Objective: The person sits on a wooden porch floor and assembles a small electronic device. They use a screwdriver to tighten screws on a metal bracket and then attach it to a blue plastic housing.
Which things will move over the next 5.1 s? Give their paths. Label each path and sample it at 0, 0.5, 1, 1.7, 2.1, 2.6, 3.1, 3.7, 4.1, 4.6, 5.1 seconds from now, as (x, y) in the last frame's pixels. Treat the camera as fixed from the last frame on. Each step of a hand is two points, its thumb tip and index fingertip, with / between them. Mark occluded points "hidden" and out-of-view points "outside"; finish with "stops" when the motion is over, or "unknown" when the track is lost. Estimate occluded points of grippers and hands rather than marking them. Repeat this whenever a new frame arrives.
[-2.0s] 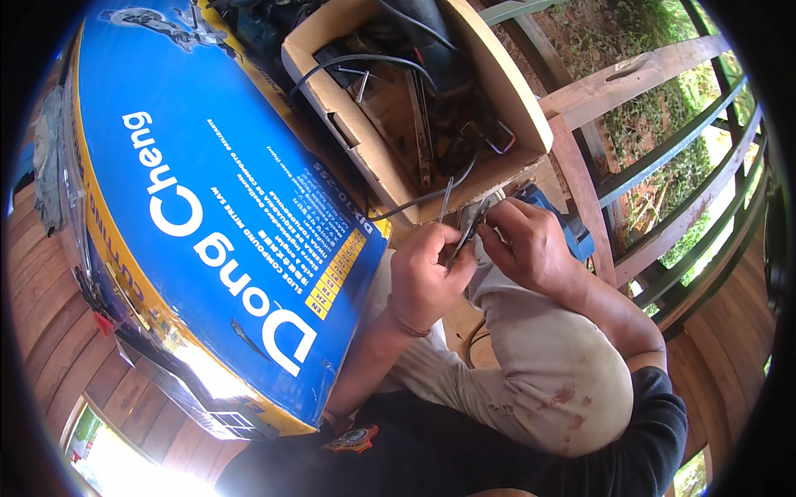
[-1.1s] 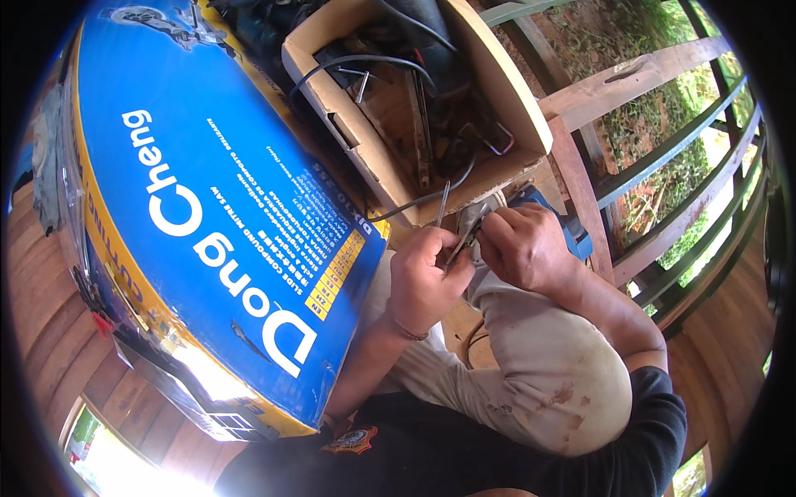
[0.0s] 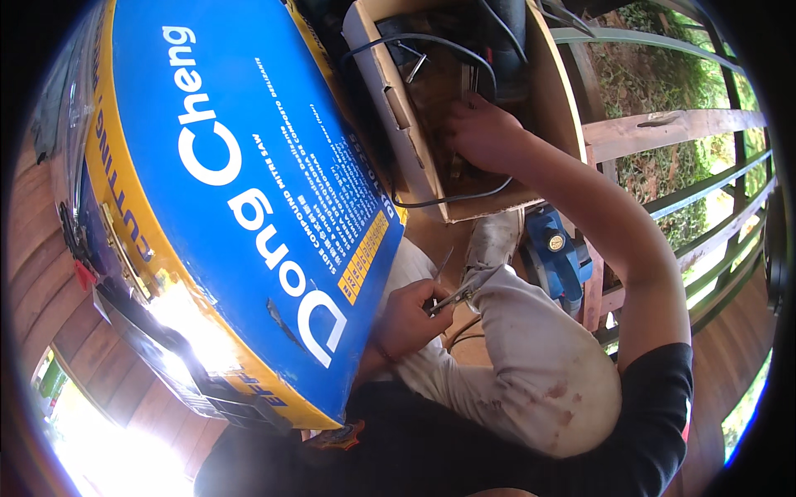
slotted metal bracket: (455, 296) (458, 295) (459, 294) (458, 296) (454, 294) hidden hidden hidden outside hidden hidden
yellow-handled screwdriver: (442, 268) (443, 266) (444, 266) (442, 267) (439, 264) hidden hidden hidden outside outside hidden
long flat metal guide bar: (469, 84) (419, 104) (420, 88) (420, 88) (420, 88) (420, 88) (420, 88) (420, 88) (420, 88) hidden hidden
left hand: (450, 309)/(445, 300) (454, 306)/(446, 299) (457, 305)/(450, 297) (454, 306)/(448, 300) (453, 307)/(446, 300) (456, 294)/(450, 283) (433, 303)/(429, 286) (435, 343)/(427, 318) outside unknown
right hand: (466, 148)/(461, 143) (428, 111)/(409, 109) (492, 156)/(493, 154) (529, 131)/(522, 125) (475, 170)/(477, 170) (490, 171)/(494, 170) (500, 153)/(509, 140) (587, 291)/(583, 261) unknown

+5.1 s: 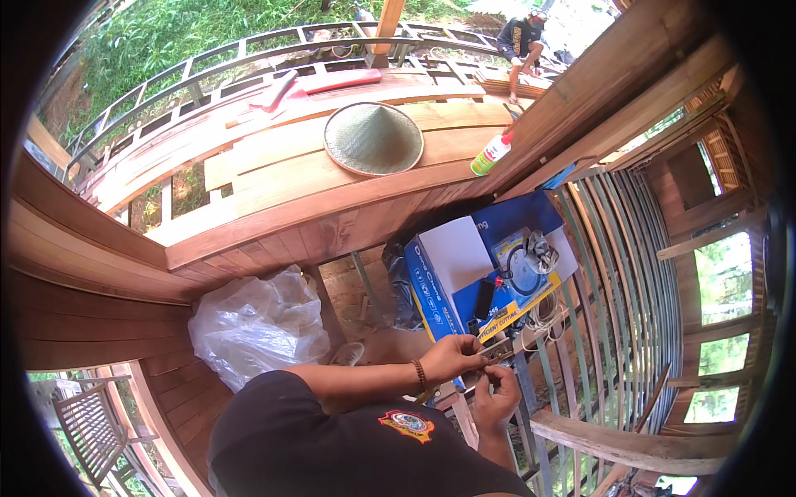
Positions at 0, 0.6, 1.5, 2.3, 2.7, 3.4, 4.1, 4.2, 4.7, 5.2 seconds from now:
slotted metal bracket: (495, 352) (481, 349) (486, 362) (483, 372) (485, 370) (484, 363) (482, 361) (482, 361) (498, 371) (526, 412)
yellow-handled screwdriver: (429, 391) (411, 389) (413, 400) hidden hidden hidden (405, 395) (406, 395) (429, 410) (458, 427)
left hand: (487, 360)/(483, 360) (469, 357)/(464, 359) (471, 372)/(467, 372) (469, 382)/(465, 384) (469, 376)/(465, 380) (469, 372)/(466, 375) (470, 368)/(466, 372) (469, 368)/(466, 371) (483, 369)/(482, 373) (512, 411)/(513, 410)
right hand: (483, 375)/(487, 370) (470, 376)/(473, 368) (475, 386)/(479, 382) (472, 392)/(476, 389) (474, 388)/(475, 385) (475, 383)/(477, 378) (473, 380)/(476, 375) (473, 379)/(475, 374) (491, 389)/(496, 384) (512, 428)/(520, 427)

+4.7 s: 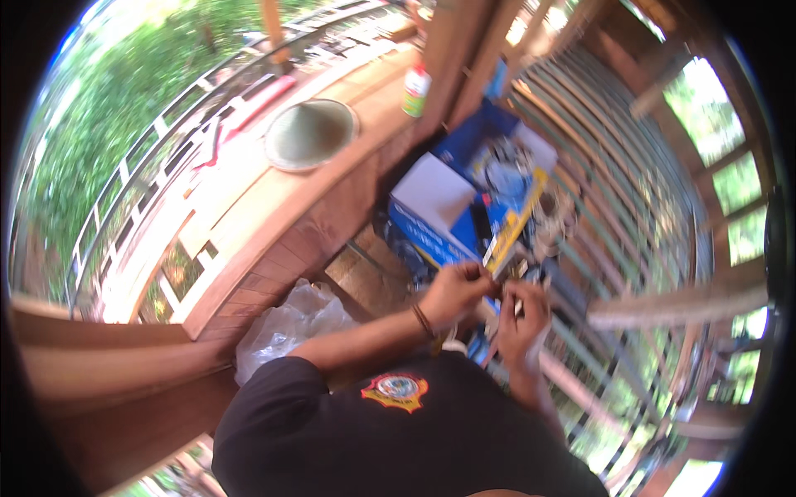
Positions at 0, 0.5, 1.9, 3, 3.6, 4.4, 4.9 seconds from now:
slotted metal bracket: (507, 275) (556, 303) (560, 320) (557, 315) (553, 304) (543, 314) (542, 316)
yellow-handled screwdriver: (462, 342) (493, 345) (503, 355) (477, 353) (472, 351) stops
left hand: (492, 279)/(494, 284) (541, 308)/(541, 307) (548, 328)/(548, 322) (545, 325)/(535, 322) (540, 321)/(533, 315) (533, 325)/(528, 319) (534, 323)/(529, 324)
right hand: (509, 295)/(511, 287) (551, 325)/(557, 321) (558, 342)/(565, 335) (552, 341)/(557, 329) (550, 335)/(553, 322) (540, 338)/(545, 326) (544, 338)/(549, 327)

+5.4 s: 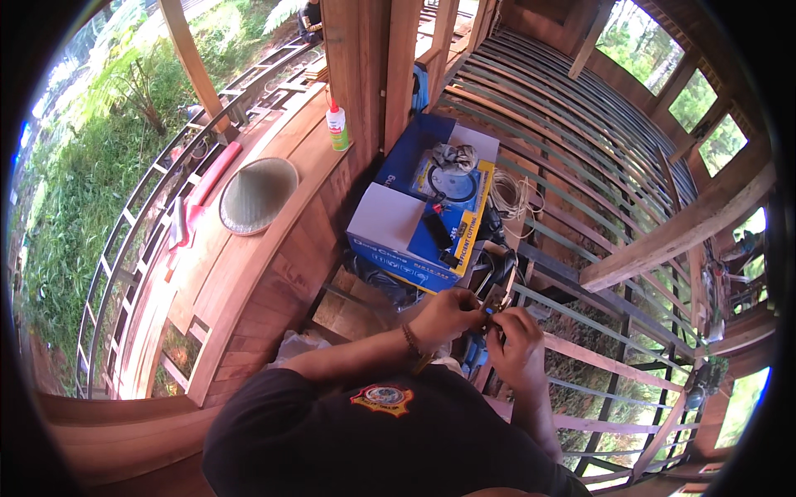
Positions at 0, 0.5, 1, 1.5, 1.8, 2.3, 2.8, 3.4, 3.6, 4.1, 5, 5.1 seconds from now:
slotted metal bracket: (490, 307) (489, 309) (499, 304) (498, 304) (497, 303) (502, 310) (497, 314) (475, 285) (464, 288) (445, 309) (404, 333) (404, 335)
yellow-handled screwdriver: (424, 359) (425, 360) (425, 362) (425, 362) (427, 362) (427, 361) (430, 361) (454, 323) (471, 323) (507, 322) (442, 263) (441, 263)
left hand: (485, 318)/(480, 317) (484, 316)/(480, 315) (490, 319)/(483, 314) (488, 318)/(485, 315) (487, 317)/(484, 313) (489, 326)/(491, 319) (488, 313)/(488, 313) (467, 285)/(467, 285) (460, 283)/(461, 283) (437, 322)/(444, 311) (399, 328)/(402, 329) (399, 330)/(402, 332)
right hand: (495, 329)/(497, 319) (494, 333)/(497, 320) (502, 333)/(503, 315) (500, 330)/(503, 317) (499, 325)/(507, 318) (507, 323)/(513, 315) (500, 325)/(510, 313) (451, 339)/(449, 337) (468, 343)/(466, 343) (491, 334)/(485, 337) (447, 278)/(450, 267) (447, 277)/(450, 268)

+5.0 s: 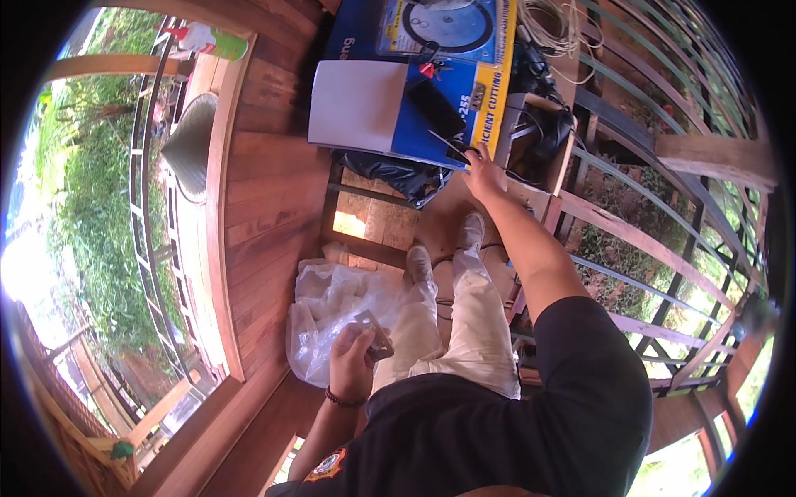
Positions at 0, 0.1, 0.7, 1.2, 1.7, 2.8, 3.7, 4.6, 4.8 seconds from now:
slotted metal bracket: (374, 337) (377, 339) (356, 329) (335, 360) (339, 365) (304, 335) (341, 405) (345, 436) (345, 435)
yellow-handled screwdriver: (458, 150) (456, 150) (467, 277) (428, 356) (392, 356) (405, 379) (398, 410) (342, 430) (340, 423)
black rectangular plate: (460, 152) (461, 154) (416, 267) (417, 332) (375, 318) (341, 287) (336, 358) (344, 389) (345, 387)
left hand: (367, 331)/(373, 329) (368, 333)/(374, 332) (346, 331)/(355, 329) (322, 353)/(328, 350) (331, 367)/(338, 358) (303, 338)/(309, 305) (321, 424)/(318, 396) (335, 440)/(341, 412) (324, 438)/(339, 408)
right hand: (467, 173)/(470, 155) (467, 171)/(471, 157) (438, 280)/(438, 284) (412, 375)/(399, 364) (372, 384)/(376, 370) (391, 395)/(395, 380) (374, 416)/(379, 412) (369, 443)/(331, 436) (368, 439)/(338, 435)

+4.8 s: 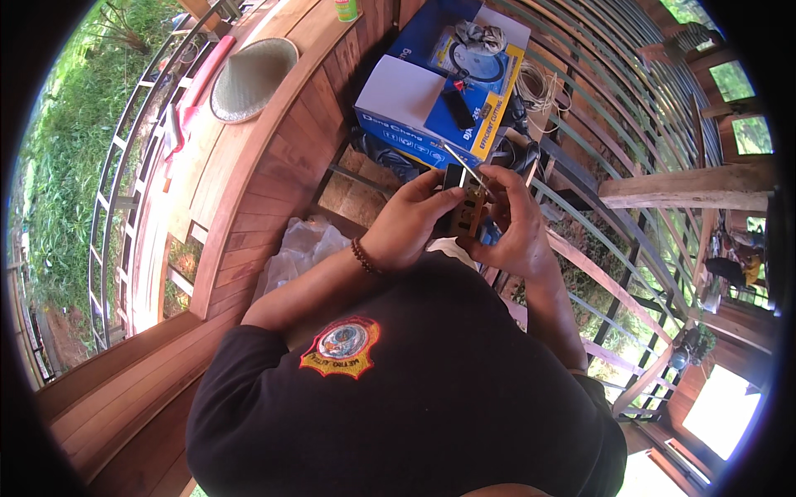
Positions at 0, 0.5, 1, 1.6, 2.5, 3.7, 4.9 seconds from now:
slotted metal bracket: (465, 204) (469, 204) (465, 211) (458, 218) (457, 226) (469, 229) (461, 222)
yellow-handled screwdriver: (474, 176) (475, 170) (516, 178) (501, 178) (494, 167) (491, 209) (497, 188)
black rectangular plate: (448, 189) (451, 189) (446, 199) (442, 204) (436, 220) stops
left hand: (458, 192)/(464, 177) (460, 206)/(470, 181) (456, 210)/(468, 186) (451, 226)/(466, 194) (440, 173)/(483, 197) (435, 169)/(484, 194) (451, 188)/(474, 194)
right hand: (466, 234)/(486, 167) (464, 240)/(482, 165) (480, 216)/(486, 179) (474, 222)/(470, 195) (477, 219)/(468, 192) (462, 269)/(473, 189) (472, 222)/(471, 176)

